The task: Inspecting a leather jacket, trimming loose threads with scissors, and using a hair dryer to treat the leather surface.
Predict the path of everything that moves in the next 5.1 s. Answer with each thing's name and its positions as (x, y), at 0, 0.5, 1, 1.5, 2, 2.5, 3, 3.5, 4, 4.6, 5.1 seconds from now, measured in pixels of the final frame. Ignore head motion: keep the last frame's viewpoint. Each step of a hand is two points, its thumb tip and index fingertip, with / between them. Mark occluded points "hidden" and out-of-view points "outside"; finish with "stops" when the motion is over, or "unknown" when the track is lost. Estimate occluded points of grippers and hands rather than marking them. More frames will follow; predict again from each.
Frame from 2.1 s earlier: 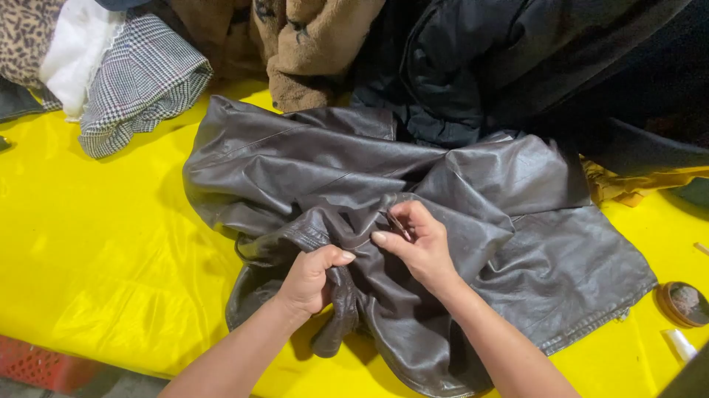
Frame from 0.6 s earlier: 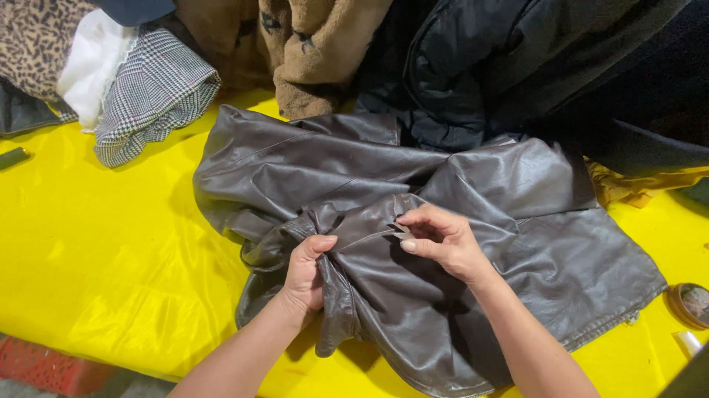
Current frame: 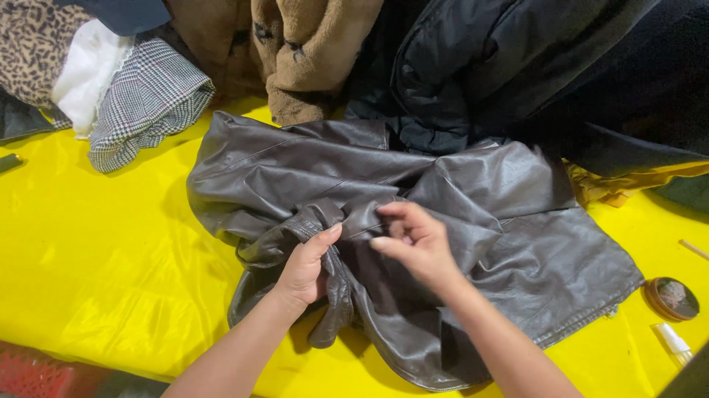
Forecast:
small thread snips: (401, 231) (399, 218) (434, 203) (397, 206) (364, 238) (363, 228) (404, 210) (410, 201) (427, 204) (388, 235) (390, 233)
left hand: (331, 233)/(347, 224) (332, 248)/(341, 231) (331, 226)/(339, 220) (346, 241)/(343, 227) (345, 242)/(339, 222) (350, 242)/(342, 221) (349, 239)/(343, 223) (342, 214)/(323, 204) (323, 220)/(318, 211) (324, 209)/(329, 210) (330, 213)/(326, 212)
right hand: (375, 243)/(381, 210) (383, 225)/(385, 205) (417, 212)/(420, 207) (386, 208)/(392, 196) (353, 248)/(354, 220) (360, 236)/(359, 220) (392, 206)/(390, 198) (393, 210)/(400, 206) (410, 204)/(412, 198) (364, 241)/(367, 218) (368, 241)/(368, 219)

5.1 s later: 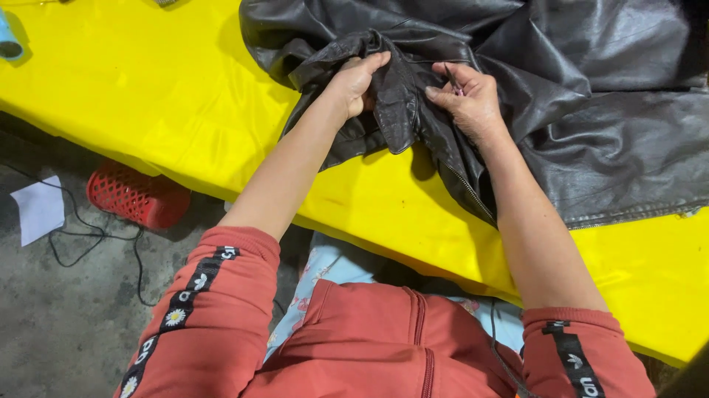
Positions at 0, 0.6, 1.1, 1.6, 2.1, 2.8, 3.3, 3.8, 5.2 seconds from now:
small thread snips: (454, 83) (453, 88) (453, 85) (456, 80) (458, 80) (458, 80) (457, 79) (482, 110) (615, 199)
left hand: (389, 49)/(383, 58) (390, 52)/(380, 59) (392, 66)/(382, 65) (398, 62)/(402, 71) (403, 70)/(407, 72) (405, 67)/(408, 69) (404, 62)/(410, 68) (414, 56)/(421, 64) (377, 120)/(343, 127)
right hand: (427, 89)/(431, 65) (424, 94)/(429, 71) (428, 95)/(435, 71) (429, 88)/(431, 68) (431, 85)/(433, 67) (431, 86)/(433, 68) (431, 87)/(434, 66) (466, 116)/(469, 90) (584, 202)/(589, 190)

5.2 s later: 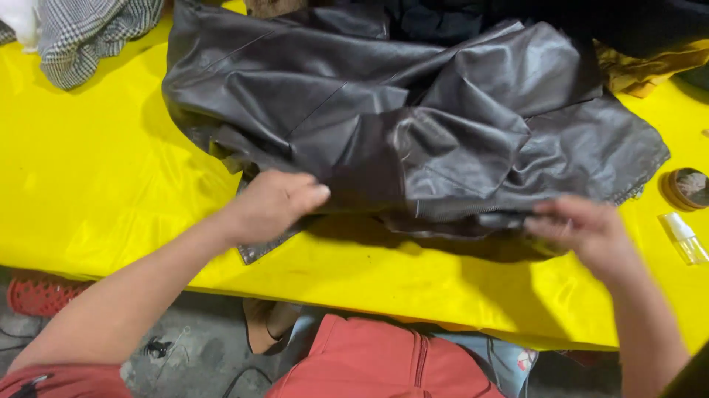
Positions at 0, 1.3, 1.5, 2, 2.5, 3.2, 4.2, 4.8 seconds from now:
small thread snips: (557, 224) (424, 200) (425, 203) (392, 217) (424, 204) hidden (423, 202) (420, 208)
left hand: (325, 192)/(292, 204) (335, 227)/(329, 227) (382, 216)/(371, 214) (350, 173)/(367, 188) (342, 163)/(364, 181) (349, 156)/(378, 178) (355, 178)/(384, 176) (394, 220)/(394, 200)
right hand: (532, 230)/(534, 218) (402, 210)/(400, 209) (402, 212)/(401, 211) (366, 231)/(379, 190) (415, 212)/(409, 183) (432, 192)/(428, 175) (399, 193)/(400, 197) (399, 204)/(398, 205)

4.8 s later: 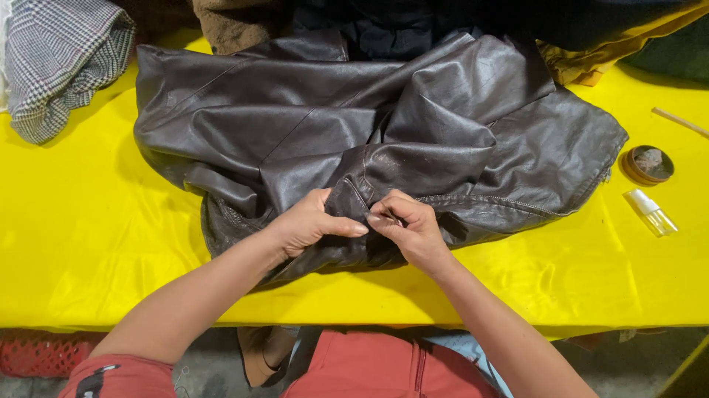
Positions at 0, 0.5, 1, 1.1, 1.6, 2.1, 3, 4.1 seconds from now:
small thread snips: (389, 219) (394, 210) (396, 206) (408, 200) (424, 219) (420, 220) (421, 214) (412, 221)
left hand: (367, 233)/(365, 214) (373, 228)/(370, 216) (369, 236)/(366, 224) (367, 229)/(362, 218) (353, 211)/(351, 210) (346, 195)/(306, 131) (390, 238)/(397, 233) (383, 238)/(379, 245)
right hand: (368, 217)/(368, 218) (370, 217)/(370, 215) (373, 217)/(375, 215) (383, 204)/(382, 206) (404, 226)/(403, 221) (402, 218)/(403, 225) (400, 231)/(400, 232) (386, 241)/(392, 233)

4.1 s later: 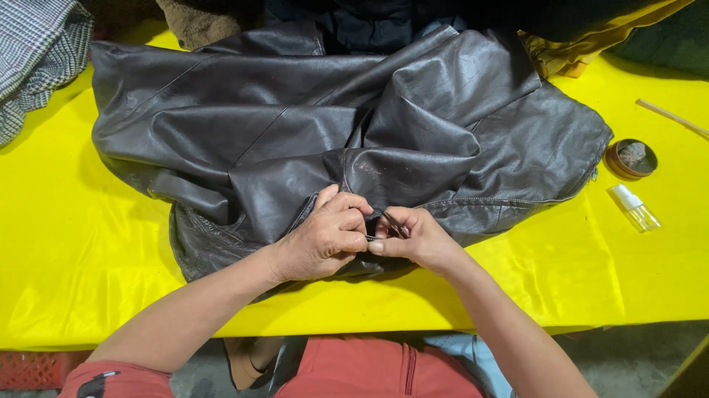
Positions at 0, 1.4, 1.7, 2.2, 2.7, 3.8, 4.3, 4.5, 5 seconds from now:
small thread snips: (394, 226) (397, 204) (389, 218) (399, 201) (393, 214) (395, 213) (416, 212) (419, 200) (401, 199)
left hand: (364, 245)/(360, 252) (361, 228)/(352, 229) (351, 210)/(354, 202) (354, 230)/(362, 229) (356, 231)/(360, 231) (358, 236)/(361, 232) (334, 202)/(338, 201) (330, 187)/(335, 184) (355, 220)/(358, 228)
right hand: (368, 247)/(374, 238) (373, 224)/(369, 219) (384, 222)/(370, 217) (378, 224)/(374, 218) (366, 220)/(362, 221) (364, 230)/(359, 217) (403, 229)/(396, 223) (403, 209)/(397, 208) (380, 222)/(382, 218)

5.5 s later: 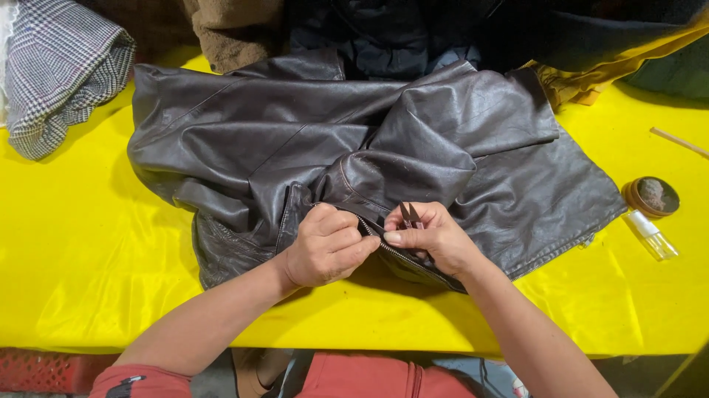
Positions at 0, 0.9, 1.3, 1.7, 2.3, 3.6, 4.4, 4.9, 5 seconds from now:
small thread snips: (411, 219) (410, 217) (403, 222) (406, 209) (409, 201) (412, 212) (411, 214) (408, 208) (407, 206)
left hand: (372, 243)/(376, 246) (372, 222)/(373, 226) (372, 233)/(368, 241) (384, 243)/(386, 253) (385, 241)/(385, 247) (377, 220)/(371, 211) (374, 223)/(384, 232) (387, 242)/(391, 245) (386, 240)/(391, 246)
right hand: (385, 238)/(388, 232) (382, 228)/(385, 225) (374, 233)/(381, 219) (381, 219)/(384, 220) (385, 218)/(385, 220) (392, 229)/(390, 224) (387, 228)/(391, 228) (382, 222)/(387, 219) (382, 219)/(387, 217)

